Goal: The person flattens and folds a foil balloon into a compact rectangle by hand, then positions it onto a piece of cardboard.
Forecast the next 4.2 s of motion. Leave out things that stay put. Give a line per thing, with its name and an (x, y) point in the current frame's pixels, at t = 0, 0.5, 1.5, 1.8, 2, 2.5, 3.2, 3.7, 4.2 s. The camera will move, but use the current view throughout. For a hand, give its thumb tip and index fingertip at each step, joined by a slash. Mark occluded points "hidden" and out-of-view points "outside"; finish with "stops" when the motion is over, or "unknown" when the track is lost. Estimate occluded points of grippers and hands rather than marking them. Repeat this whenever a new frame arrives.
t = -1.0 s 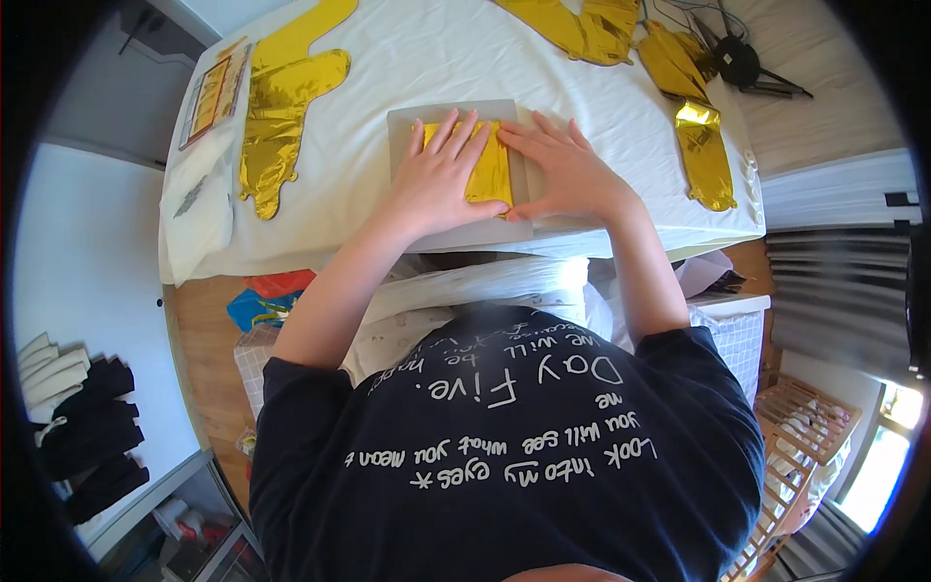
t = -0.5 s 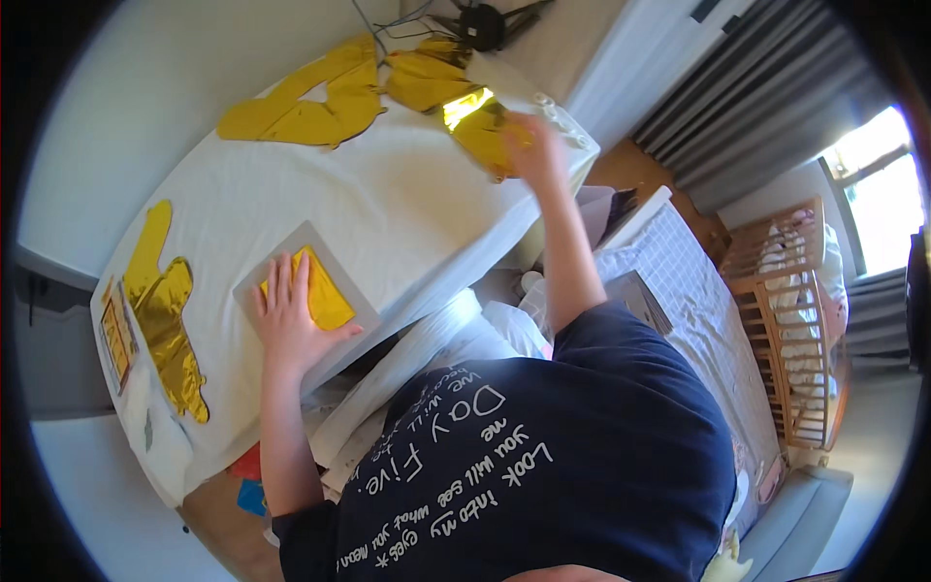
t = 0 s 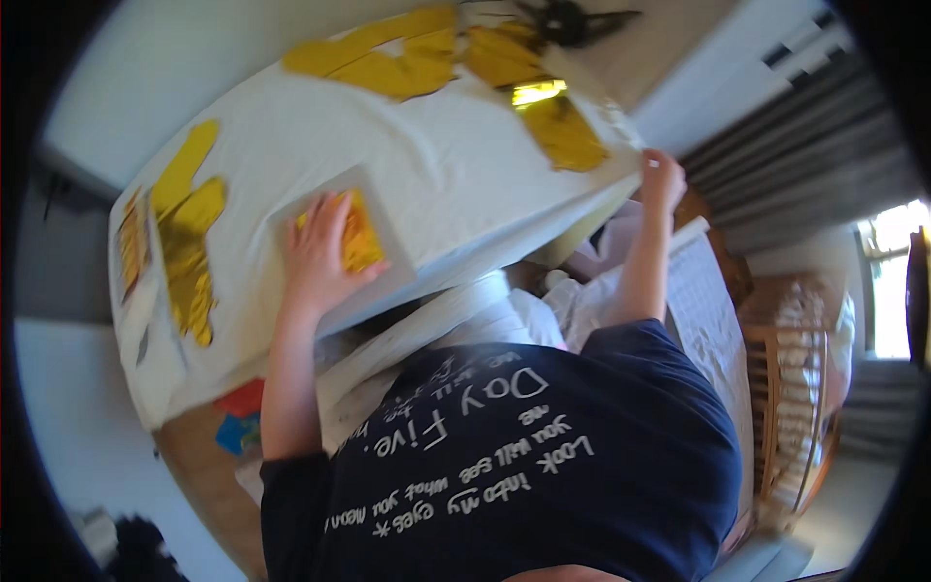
left hand: (380, 266)/(345, 193) (362, 239)/(336, 187) (385, 259)/(355, 199) (386, 253)/(352, 194) (386, 266)/(352, 206) (389, 257)/(357, 200) (392, 265)/(351, 195) (375, 240)/(356, 196) (394, 260)/(358, 195)
right hand: (644, 154)/(647, 155) (375, 236)/(366, 226) (724, 389)/(815, 125) (737, 329)/(767, 18) unknown

